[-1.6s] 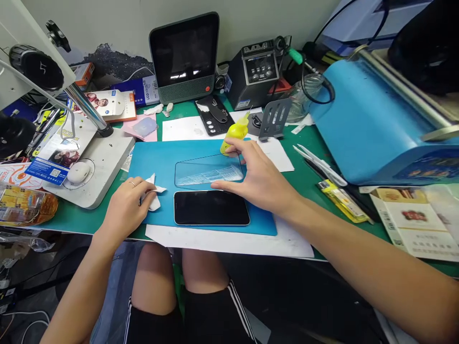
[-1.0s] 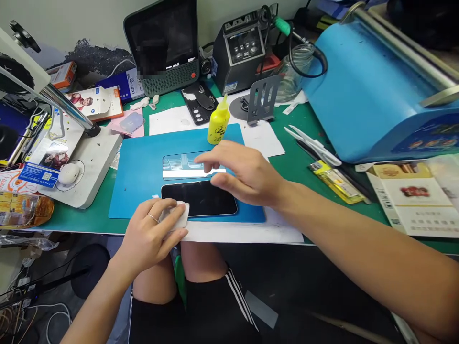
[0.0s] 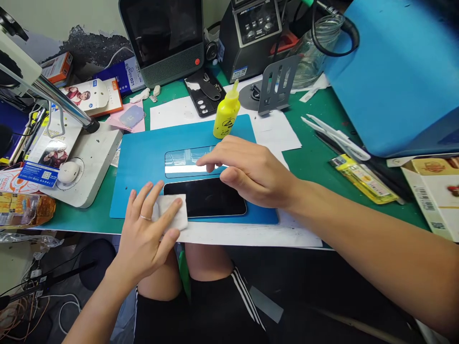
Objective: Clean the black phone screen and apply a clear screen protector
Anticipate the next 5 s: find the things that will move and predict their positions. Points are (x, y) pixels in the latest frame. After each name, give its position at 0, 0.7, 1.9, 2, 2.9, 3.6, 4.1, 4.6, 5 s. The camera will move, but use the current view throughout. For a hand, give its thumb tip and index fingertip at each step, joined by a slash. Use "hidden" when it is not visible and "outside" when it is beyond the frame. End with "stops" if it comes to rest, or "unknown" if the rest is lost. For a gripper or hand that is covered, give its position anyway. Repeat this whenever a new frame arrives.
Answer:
white cleaning cloth: (171, 212) (172, 214) (180, 202) (191, 201) (179, 198) (188, 198) (190, 193) (174, 199) (164, 209)
left hand: (177, 229)/(183, 204) (185, 238)/(173, 195) (202, 220)/(181, 181) (220, 220)/(192, 179) (198, 213)/(177, 178) (213, 220)/(191, 177) (254, 231)/(211, 179) (205, 228)/(189, 187) (192, 242)/(178, 201)
right hand: (221, 180)/(197, 173) (204, 224)/(196, 184) (210, 205)/(202, 177) (219, 185)/(215, 181) (325, 191)/(225, 162) (318, 214)/(219, 165) (313, 212)/(218, 164) (302, 212)/(217, 165) (227, 174)/(238, 186)

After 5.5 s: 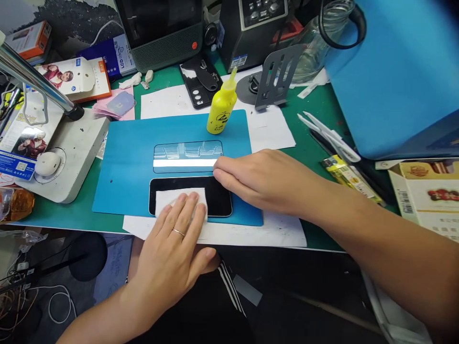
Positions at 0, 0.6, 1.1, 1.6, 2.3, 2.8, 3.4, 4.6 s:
white cleaning cloth: (181, 203) (183, 203) (181, 204) (186, 203) (184, 208) (187, 202) (195, 202) (153, 210)
left hand: (215, 248)/(206, 205) (205, 239)/(207, 206) (201, 238)/(209, 207) (201, 234)/(208, 204) (200, 239)/(207, 207) (206, 232)/(210, 198) (211, 237)/(221, 205) (158, 235)/(167, 205)
right hand: (217, 172)/(227, 182) (215, 171)/(224, 180) (214, 171)/(223, 179) (215, 171)/(223, 178) (214, 171)/(223, 178) (214, 171)/(222, 177) (214, 166)/(218, 175) (212, 172)/(226, 180)

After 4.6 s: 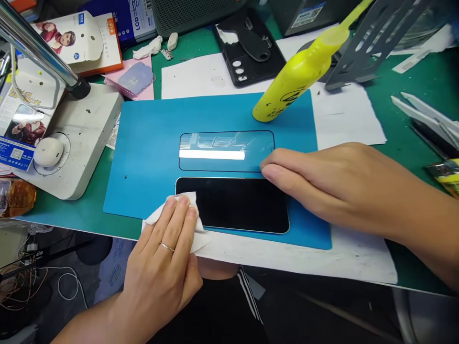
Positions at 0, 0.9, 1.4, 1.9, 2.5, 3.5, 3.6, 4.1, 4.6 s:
white cleaning cloth: (176, 215) (179, 217) (188, 198) (276, 204) (205, 220) (240, 194) (257, 198) (247, 224) (192, 218)
left hand: (182, 246)/(195, 210) (197, 257)/(193, 212) (210, 227)/(202, 182) (319, 243)/(299, 185) (236, 261)/(226, 213) (288, 235)/(255, 180) (314, 240)/(277, 182) (286, 276)/(272, 219) (213, 254)/(201, 204)
right hand: (264, 172)/(275, 181) (265, 172)/(276, 182) (264, 164)/(282, 181) (288, 143)/(292, 168) (283, 153)/(271, 181) unknown

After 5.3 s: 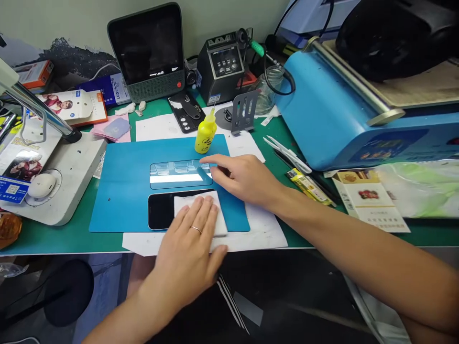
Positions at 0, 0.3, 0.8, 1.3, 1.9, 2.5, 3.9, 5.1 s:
white cleaning cloth: (199, 212) (151, 215) (122, 210) stops
clear screen protector with black border: (181, 174) (181, 174) (181, 174) (182, 174) (181, 170) (185, 176) (191, 205) (185, 213)
left hand: (226, 245)/(217, 207) (153, 229)/(166, 207) (146, 189)/(147, 173) (168, 186)/(179, 162) (166, 182)/(186, 153) (169, 187)/(182, 149) (187, 237)/(188, 182) (166, 234)/(166, 199)
right hand: (213, 167)/(200, 163) (208, 169)/(200, 160) (214, 158)/(201, 154) (218, 153)/(204, 152) (218, 152)/(205, 156) (200, 176)/(196, 165) (197, 227)/(191, 180) (207, 226)/(185, 202)

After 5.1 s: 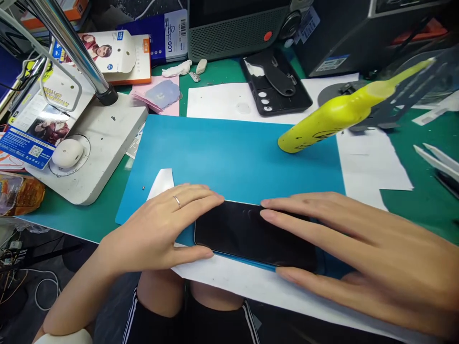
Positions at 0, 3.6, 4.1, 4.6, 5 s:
left hand: (218, 256)/(227, 205) (209, 243)/(210, 210) (209, 239)/(212, 216) (207, 241)/(209, 215) (202, 240)/(207, 210)

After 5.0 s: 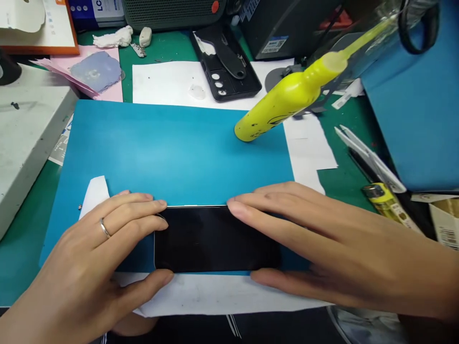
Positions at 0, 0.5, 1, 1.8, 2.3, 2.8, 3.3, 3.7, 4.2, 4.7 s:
white cleaning cloth: (95, 195) (95, 195) (95, 195) (95, 195) (95, 195) (93, 221) (140, 244) (168, 243) (230, 236) (183, 237)
clear screen protector with black border: (217, 238) (218, 238) (221, 240) (220, 239) (218, 239) (226, 244) stops
left hand: (162, 267)/(165, 228) (164, 266)/(165, 228) (168, 273)/(163, 218) (171, 275)/(165, 213) (166, 270)/(165, 215) (99, 236)/(100, 215) (146, 269)/(158, 270) (170, 278)/(202, 261) (269, 295)/(273, 249) (233, 307)/(219, 248)
right hand: (253, 261)/(224, 213) (293, 213)/(257, 203) (266, 269)/(233, 206) (258, 260)/(242, 209) (256, 260)/(241, 213) (262, 219)/(236, 206) (261, 219)/(230, 199) (286, 227)/(231, 196) (308, 236)/(234, 196) (313, 237)/(234, 193)

